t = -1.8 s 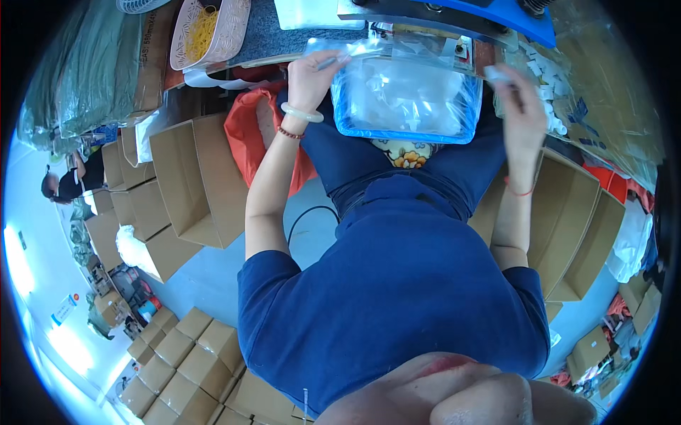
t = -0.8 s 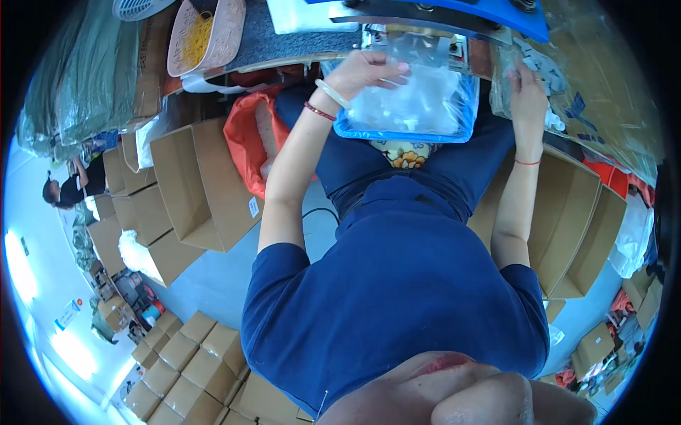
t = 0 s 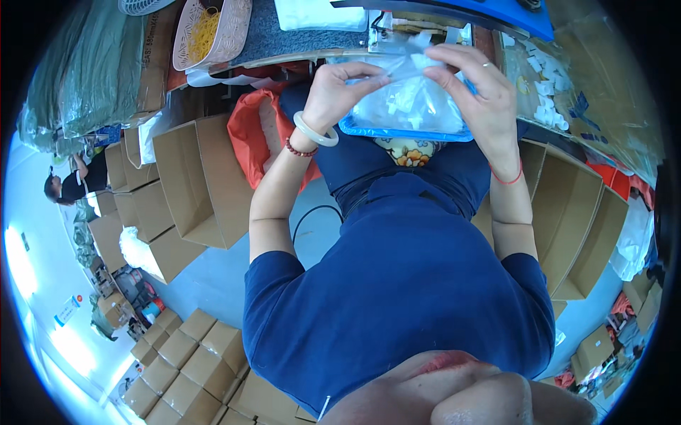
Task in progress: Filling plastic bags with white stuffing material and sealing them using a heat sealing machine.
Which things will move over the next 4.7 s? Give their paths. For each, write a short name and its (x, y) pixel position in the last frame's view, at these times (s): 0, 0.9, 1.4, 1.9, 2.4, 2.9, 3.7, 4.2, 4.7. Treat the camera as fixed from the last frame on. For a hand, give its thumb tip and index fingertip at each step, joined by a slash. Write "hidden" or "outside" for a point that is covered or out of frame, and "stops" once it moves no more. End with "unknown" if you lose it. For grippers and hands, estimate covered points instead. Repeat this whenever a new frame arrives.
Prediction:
clear plastic pouch: (400, 81) (418, 57) (418, 57) hidden hidden hidden hidden hidden hidden
white plastic spout: (426, 62) (424, 39) (423, 29) hidden hidden hidden hidden hidden hidden
clear plastic pouch: hidden hidden (396, 65) (414, 96) (423, 66) (421, 64) hidden hidden hidden
white plastic spout: hidden (515, 55) (453, 80) (436, 76) hidden hidden hidden hidden hidden
clear plastic pouch: hidden hidden hidden hidden hidden hidden (409, 78) (423, 65) (415, 64)
white plastic spout: hidden hidden hidden hidden hidden (531, 62) (435, 66) hidden hidden
left hand: (383, 80)/(383, 74) (350, 40)/(341, 18) (366, 66)/(363, 57) (413, 90)/(419, 92) (389, 38)/(391, 36) (343, 19)/outside (396, 86)/(396, 80) (415, 58)/(425, 58) (343, 50)/(343, 37)
right hand: (435, 74)/(434, 53) (514, 58)/(519, 46) (461, 90)/(465, 73) (444, 73)/(443, 60) (518, 58)/(523, 46) (526, 70)/(532, 62) (441, 76)/(445, 53) (504, 52)/(507, 40) (521, 66)/(528, 55)

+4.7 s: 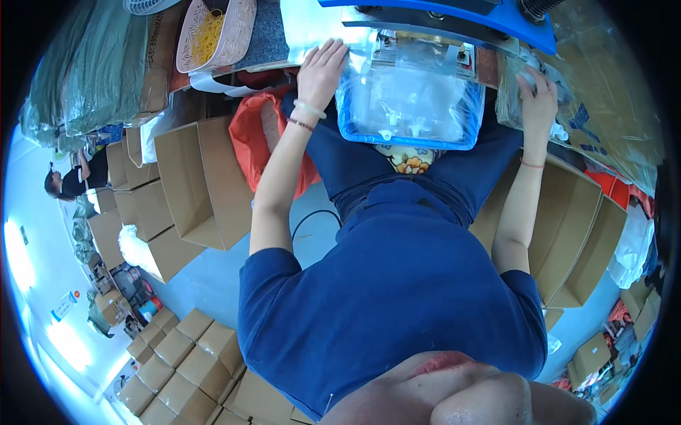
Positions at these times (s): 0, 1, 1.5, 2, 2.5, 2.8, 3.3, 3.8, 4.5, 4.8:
clear plastic pouch: (328, 45) (414, 95) (419, 68) (419, 68) hidden hidden hidden hidden hidden hidden
white plastic spout: (527, 79) (439, 61) hidden hidden hidden hidden hidden hidden hidden hidden
clear plastic pouch: hidden hidden hidden (325, 48) (414, 82) (421, 101) (426, 77) (413, 68) hidden hidden
clear plastic pouch: hidden hidden hidden hidden hidden hidden hidden (328, 48) (424, 98) (425, 75)
white plastic spout: hidden hidden hidden hidden hidden hidden hidden (496, 81) (441, 60) (438, 56)
left hand: (346, 57)/(346, 44) (409, 90)/(418, 93) (357, 39)/(352, 27) (340, 56)/(341, 47) (396, 82)/(396, 73) (411, 99)/(413, 94) (416, 61)/(423, 63) (334, 61)/(333, 55) (409, 89)/(416, 90) (408, 63)/(416, 65)
right hand: (522, 75)/(529, 65) (451, 76)/(452, 60) (523, 65)/(531, 56) (518, 69)/(520, 61) (459, 96)/(461, 80) (452, 87)/(451, 70) (525, 78)/(528, 70) (492, 93)/(496, 77) (460, 72)/(460, 59) (527, 93)/(533, 82)

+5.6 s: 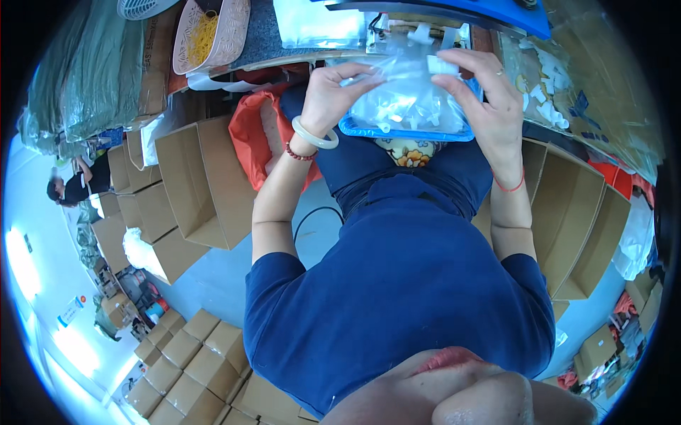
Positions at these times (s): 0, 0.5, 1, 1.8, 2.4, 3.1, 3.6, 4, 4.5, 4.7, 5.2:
clear plastic pouch: (396, 79) (419, 71) (417, 64) hidden hidden hidden hidden hidden hidden hidden hidden
white plastic spout: (441, 66) (426, 30) hidden hidden hidden hidden hidden hidden hidden hidden hidden
clear plastic pouch: hidden hidden (323, 39) (411, 103) (414, 61) (414, 61) hidden hidden hidden hidden hidden
white plastic spout: hidden hidden (527, 67) (435, 80) (431, 65) (425, 43) hidden hidden hidden hidden hidden
clear plastic pouch: hidden hidden hidden hidden hidden (403, 83) (430, 69) (413, 59) (413, 59) hidden hidden
white plastic spout: hidden hidden hidden hidden (522, 56) (433, 71) (429, 55) (426, 43) (422, 31) hidden hidden
clear plastic pouch: hidden hidden hidden hidden hidden hidden hidden hidden (393, 74) (405, 77) (424, 63)
white plastic spout: hidden hidden hidden hidden hidden hidden hidden hidden (439, 85) (431, 64) hidden
left hand: (377, 82)/(377, 73) (411, 60)/(421, 64) (341, 52)/(338, 40) (408, 101)/(414, 100) (351, 41)/(342, 23) (392, 87)/(391, 82) (411, 58)/(422, 59) (349, 36)/(336, 17) (365, 72)/(363, 64) (392, 84)/(392, 77) (414, 54)/(424, 54)
right hand: (440, 84)/(444, 60) (499, 75)/(501, 57) (526, 69)/(527, 56) (440, 85)/(436, 67) (518, 63)/(523, 55) (438, 82)/(440, 64) (520, 54)/(533, 49) (514, 62)/(518, 53) (441, 97)/(442, 78) (436, 75)/(437, 56) (520, 59)/(524, 46)

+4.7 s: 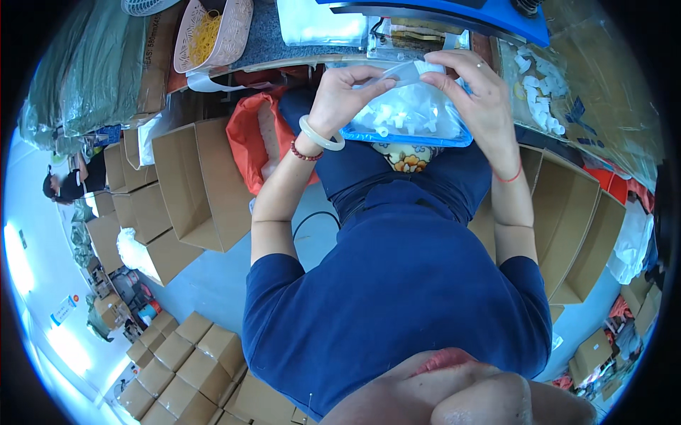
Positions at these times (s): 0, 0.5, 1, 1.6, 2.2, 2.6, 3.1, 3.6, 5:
clear plastic pouch: (402, 81) (422, 67) (416, 64) hidden hidden hidden hidden hidden hidden
clear plastic pouch: hidden hidden (324, 42) (404, 106) (415, 65) (415, 65) hidden hidden hidden
white plastic spout: hidden hidden (530, 68) (429, 85) hidden hidden hidden hidden hidden
clear plastic pouch: hidden hidden hidden hidden hidden (351, 56) (407, 101) (416, 76) hidden
white plastic spout: hidden hidden hidden hidden hidden (459, 85) (429, 89) hidden hidden
left hand: (390, 88)/(389, 80) (411, 57)/(421, 58) (326, 59)/(327, 51) (403, 113)/(409, 114) (363, 45)/(360, 34) (337, 68)/(336, 60) (400, 103)/(405, 103) (393, 59)/(394, 56) (402, 58)/(410, 60)
right hand: (433, 78)/(435, 60) (516, 62)/(521, 50) (516, 75)/(523, 63) (434, 85)/(431, 68) (514, 64)/(517, 54) (472, 92)/(472, 79) (440, 87)/(436, 71) (519, 86)/(520, 74) (508, 53)/(509, 40)

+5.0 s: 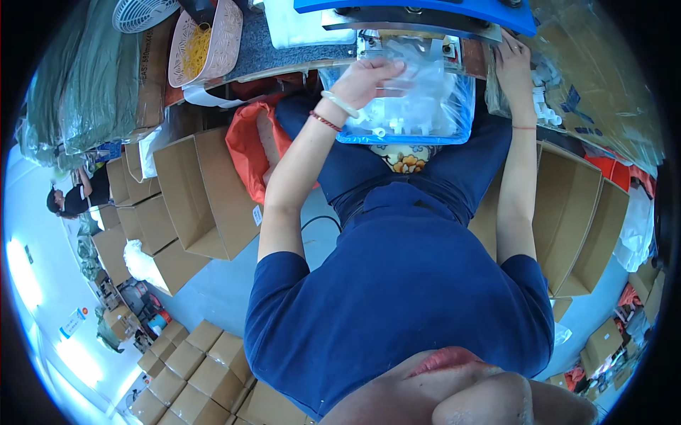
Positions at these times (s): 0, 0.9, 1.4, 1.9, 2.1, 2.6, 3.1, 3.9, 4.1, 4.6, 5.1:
clear plastic pouch: (413, 72) (400, 92) hidden hidden hidden hidden hidden hidden hidden hidden hidden
clear plastic pouch: hidden (312, 53) (391, 84) (400, 105) (410, 80) (406, 68) (413, 74) hidden hidden hidden hidden
white plastic spout: hidden hidden (439, 99) (422, 86) (414, 44) hidden hidden hidden hidden hidden hidden
clear plastic pouch: hidden hidden hidden hidden hidden hidden hidden (315, 49) (341, 61) (391, 91) (411, 72)
white plastic spout: hidden hidden hidden hidden hidden hidden hidden (517, 53) (503, 62) (417, 72) hidden
left hand: (391, 59)/(400, 60) (321, 60)/(322, 51) (370, 88)/(365, 80) (392, 105)/(397, 102) (393, 79)/(404, 82) (407, 126)/(407, 118) (395, 108)/(397, 102) (329, 62)/(330, 50) (332, 71)/(331, 63) (383, 93)/(383, 87) (398, 60)/(410, 61)
right hand: (498, 46)/(499, 33) (500, 60)/(496, 45) (445, 111)/(442, 93) (427, 95)/(422, 76) (450, 62)/(452, 46) (510, 53)/(518, 42) (526, 88)/(534, 78) (512, 54)/(523, 45) (497, 71)/(501, 60) (421, 77)/(417, 57) (505, 64)/(503, 51)

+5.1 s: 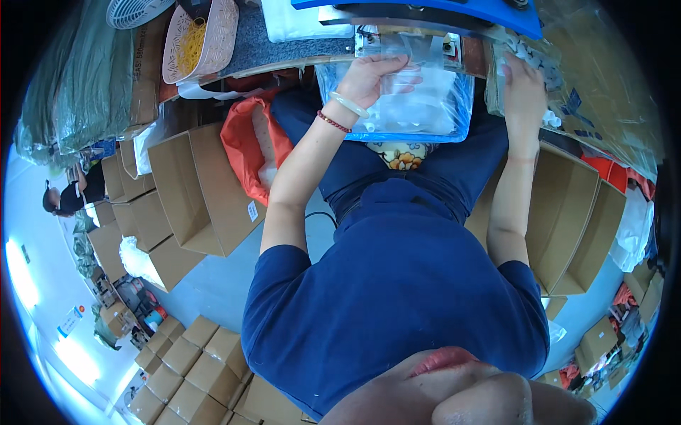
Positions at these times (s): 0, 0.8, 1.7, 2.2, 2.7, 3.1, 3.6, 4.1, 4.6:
clear plastic pouch: hidden (361, 66) (409, 74) (403, 66) hidden hidden hidden hidden hidden
clear plastic pouch: hidden hidden hidden (315, 54) (300, 49) (380, 77) (410, 87) (398, 61) (410, 71)
white plastic spout: hidden hidden hidden (511, 70) (425, 68) (418, 62) (418, 44) hidden hidden
left hand: (398, 58)/(410, 59) (342, 75)/(339, 68) (389, 53)/(396, 57) (322, 63)/(322, 54) (311, 52)/(314, 44) (365, 81)/(362, 73) (397, 79)/(408, 80) (361, 32)/(363, 28) (342, 31)/(324, 7)
right hand: (506, 64)/(504, 51) (424, 97)/(423, 81) (511, 67)/(513, 56) (506, 77)/(507, 64) (428, 81)/(429, 61) (420, 80)/(420, 58) (449, 56)/(452, 41) (509, 60)/(514, 47) (519, 68)/(522, 58)

